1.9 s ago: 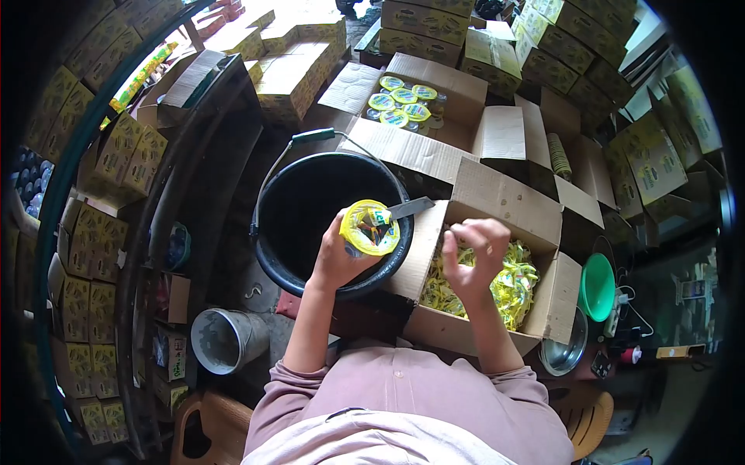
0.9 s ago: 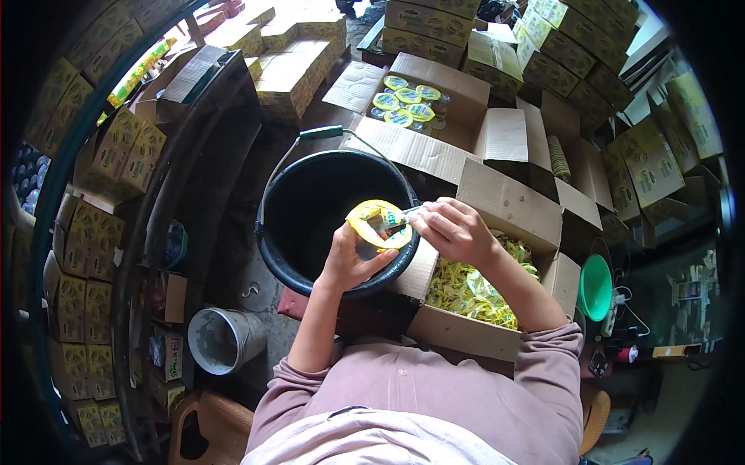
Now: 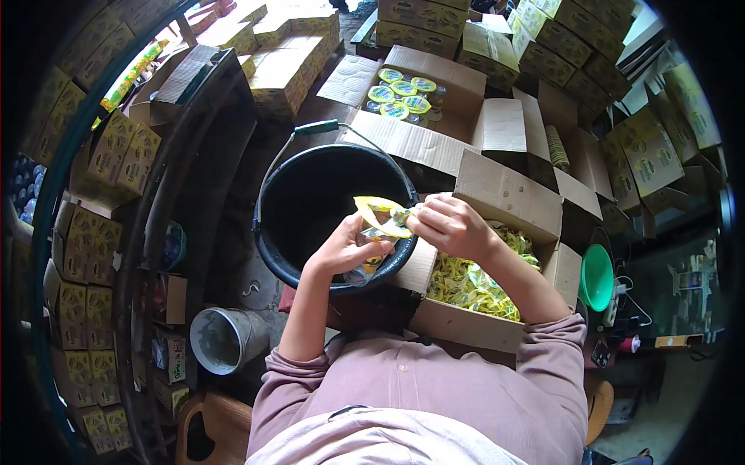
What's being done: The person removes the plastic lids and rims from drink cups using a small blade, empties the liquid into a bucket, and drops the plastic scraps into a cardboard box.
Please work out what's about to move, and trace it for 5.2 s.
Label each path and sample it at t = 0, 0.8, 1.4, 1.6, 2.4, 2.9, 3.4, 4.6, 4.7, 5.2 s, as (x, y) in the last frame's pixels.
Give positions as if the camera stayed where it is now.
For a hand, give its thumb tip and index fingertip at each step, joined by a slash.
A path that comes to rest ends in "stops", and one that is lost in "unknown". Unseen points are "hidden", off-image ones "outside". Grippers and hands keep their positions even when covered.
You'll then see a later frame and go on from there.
clear plastic cup with yellow rim: (375, 235) (384, 233) (387, 238) (383, 230) (395, 221) (402, 231) (402, 236) (439, 279) (463, 280) (549, 312)
small metal blade: (404, 219) (417, 217) (412, 216) (414, 214) (424, 204) (429, 213) (436, 220) (461, 267) (480, 270) (564, 310)
yellow printed lid film: (389, 219) (399, 221) (403, 218) (397, 215) (404, 217) (410, 229) (414, 232) (459, 269) (479, 276) (557, 310)
left hand: (389, 248)/(390, 224) (401, 255)/(401, 218) (399, 255)/(407, 223) (397, 256)/(400, 207) (416, 234)/(405, 201) (418, 254)/(414, 219) (416, 263)/(416, 229) (453, 300)/(463, 246) (466, 306)/(473, 244) (550, 329)/(560, 283)
right hand: (418, 228)/(417, 222) (439, 220)/(435, 211) (436, 215)/(425, 198) (442, 214)/(433, 196) (442, 214)/(433, 199) (444, 225)/(430, 211) (455, 225)/(441, 204) (484, 262)/(478, 246) (503, 268)/(507, 250) (578, 309)/(589, 295)

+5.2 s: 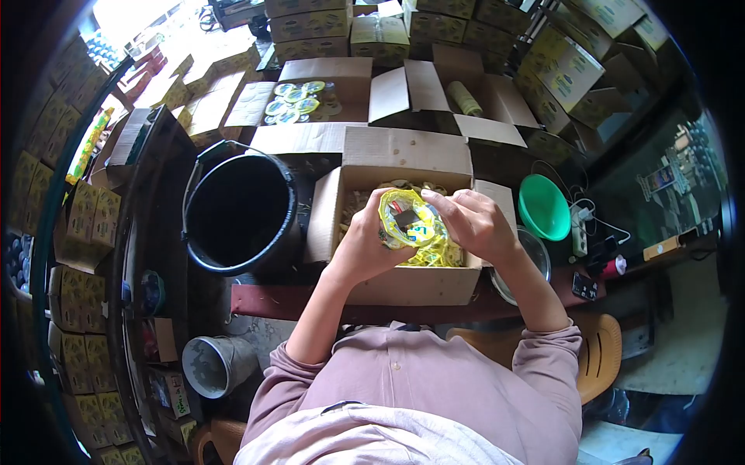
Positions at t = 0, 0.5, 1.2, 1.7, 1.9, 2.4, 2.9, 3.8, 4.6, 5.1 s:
clear plastic cup with yellow rim: (402, 226) (433, 241) (424, 231) (416, 233) (422, 216) (419, 207) (424, 219) (417, 237) (426, 206) (430, 211)
small metal blade: (410, 216) (449, 223) (441, 207) (435, 207) (441, 195) (432, 191) (439, 202) (438, 215) (440, 193) (444, 197)
yellow printed lid film: (412, 222) (442, 234) (436, 217) (426, 212) (434, 200) (424, 198) (432, 205) (434, 219) (436, 196) (438, 197)
left hand: (416, 245)/(399, 192) (449, 261)/(444, 222) (442, 247)/(442, 212) (422, 247)/(442, 228) (432, 225)/(426, 183) (434, 222)/(418, 186) (444, 237)/(440, 210) (423, 248)/(441, 244) (446, 226)/(416, 176) (442, 233)/(420, 182)
right hand: (441, 214)/(426, 188) (465, 231)/(456, 206) (460, 207)/(446, 191) (449, 206)/(437, 188) (452, 197)/(444, 170) (455, 191)/(441, 170) (451, 201)/(441, 176) (452, 214)/(439, 200) (457, 192)/(449, 162) (463, 193)/(453, 166)

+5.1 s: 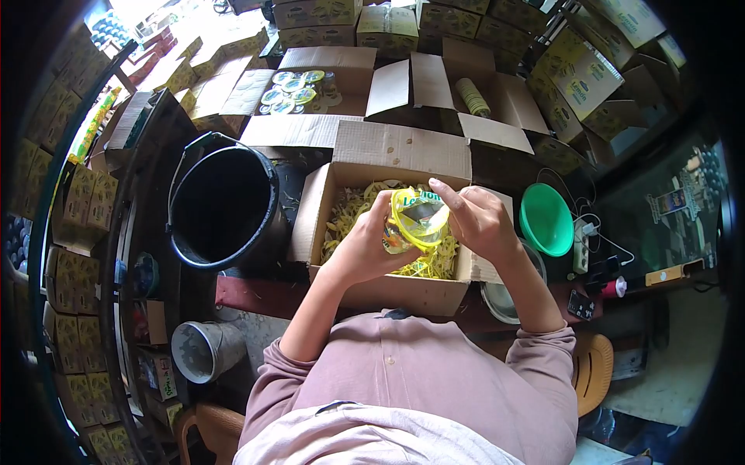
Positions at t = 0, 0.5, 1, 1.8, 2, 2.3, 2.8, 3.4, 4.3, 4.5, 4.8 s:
clear plastic cup with yellow rim: (409, 226) (412, 230) (411, 237) (400, 246) (397, 246) (403, 237) (402, 242) (406, 245) (364, 252) (373, 242) (374, 254)
small metal blade: (424, 213) (429, 221) (429, 226) (427, 233) (425, 235) (435, 225) (483, 256) stops
yellow printed lid film: (419, 210) (425, 217) (426, 222) (420, 227) (421, 228) (424, 219) (414, 231) (427, 230) (425, 187) (412, 203) (428, 213)
left hand: (421, 251)/(399, 192) (424, 254)/(401, 194) (429, 264)/(419, 211) (414, 271)/(422, 228) (411, 272)/(419, 233) (416, 263)/(422, 214) (407, 269)/(409, 215) (407, 266)/(406, 214) (369, 275)/(384, 250) (376, 274)/(390, 235) (374, 292)/(390, 236)
right hand: (448, 209)/(435, 178) (451, 206)/(440, 177) (449, 218)/(440, 192) (437, 233)/(424, 210) (440, 238)/(422, 215) (445, 217)/(432, 193) (481, 266)/(494, 244) (434, 240)/(438, 219) (435, 192)/(431, 189) (419, 213)/(423, 207) (437, 217)/(446, 203)

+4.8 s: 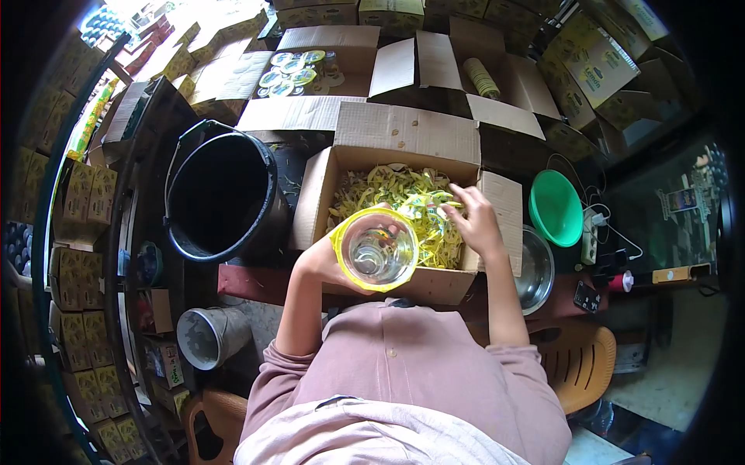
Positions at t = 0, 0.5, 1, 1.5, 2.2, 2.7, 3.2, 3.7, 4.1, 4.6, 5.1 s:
clear plastic cup with yellow rim: (376, 250) (381, 258) (382, 272) (386, 266) (385, 227) (388, 242) (389, 245) (392, 243) (384, 244) stops
small metal blade: (489, 247) (488, 242) (488, 241) (488, 241) (494, 211) (422, 220) (423, 225) (417, 228) (411, 224) (417, 232) (419, 239)
left hand: (376, 290)/(393, 231) (386, 285)/(395, 242) (387, 305)/(410, 253) (390, 295)/(410, 244) (405, 264)/(399, 206) (401, 283)/(400, 210) (401, 288)/(407, 216) (404, 286)/(413, 216) (398, 275)/(414, 220) (398, 277)/(417, 224) (395, 279)/(418, 232)
right hand: (444, 207)/(454, 191) (490, 252)/(495, 256) (488, 250)/(495, 253) (486, 251)/(494, 251) (494, 220)/(496, 217) (450, 229)/(443, 220) (454, 234)/(445, 226) (446, 238)/(439, 228) (440, 238)/(435, 224) (451, 243)/(440, 230) (449, 247)/(441, 235)

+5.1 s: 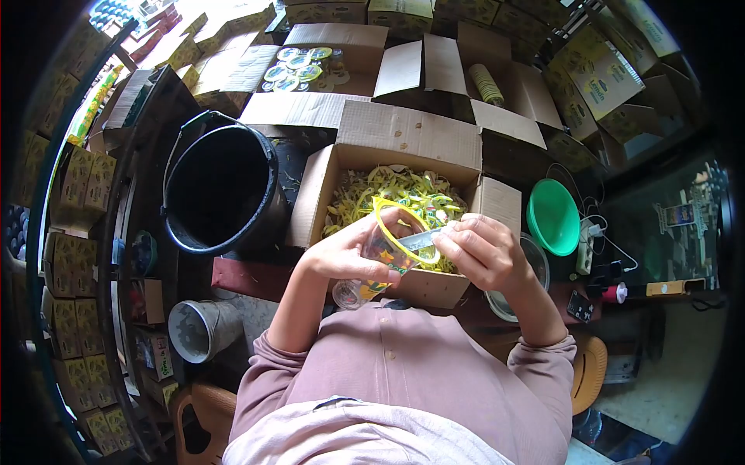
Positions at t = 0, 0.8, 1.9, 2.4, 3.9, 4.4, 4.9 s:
clear plastic cup with yellow rim: (385, 249) (386, 254) (379, 256) (392, 273) (387, 263) stops
small metal blade: (421, 241) (419, 246) (433, 247) (435, 265) (427, 254) (428, 247) (439, 248)
left hand: (396, 280)/(419, 234) (400, 284)/(420, 242) (383, 295)/(417, 238) (378, 324)/(425, 262) (385, 301)/(423, 252) (388, 296)/(422, 250) (382, 302)/(421, 262)
right hand: (450, 250)/(443, 238) (440, 250)/(437, 244) (459, 256)/(457, 249) (459, 273)/(458, 268) (449, 261)/(447, 257) (446, 254)/(444, 253) (445, 251)/(453, 250)

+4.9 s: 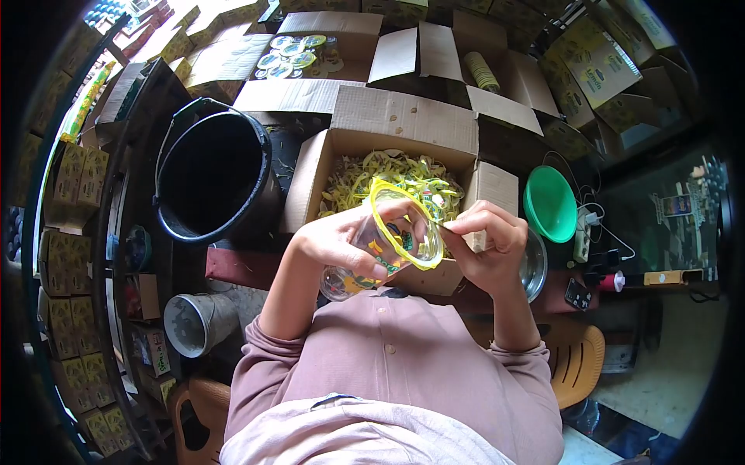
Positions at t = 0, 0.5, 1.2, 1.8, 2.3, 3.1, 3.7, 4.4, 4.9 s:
clear plastic cup with yellow rim: (387, 238) (388, 240) (379, 244) (393, 248) (400, 256) (393, 257) (420, 230) (408, 196) (404, 203)
small metal blade: (439, 227) (434, 232) (441, 240) (480, 225) (458, 251) (468, 192) (488, 210) (473, 191) (467, 215)
left hand: (382, 281)/(421, 240) (386, 282)/(425, 237) (376, 294)/(428, 249) (372, 300)/(427, 255) (375, 313)/(422, 267) (384, 300)/(426, 223) (420, 260)/(436, 210) (430, 232)/(408, 161) (426, 239)/(393, 169)
right hand: (445, 230)/(453, 228) (459, 243)/(457, 234) (464, 253)/(461, 242) (501, 232)/(500, 228) (477, 262)/(477, 254) (462, 205)/(467, 189) (492, 223)/(453, 177) (461, 203)/(471, 192) (452, 217)/(467, 209)

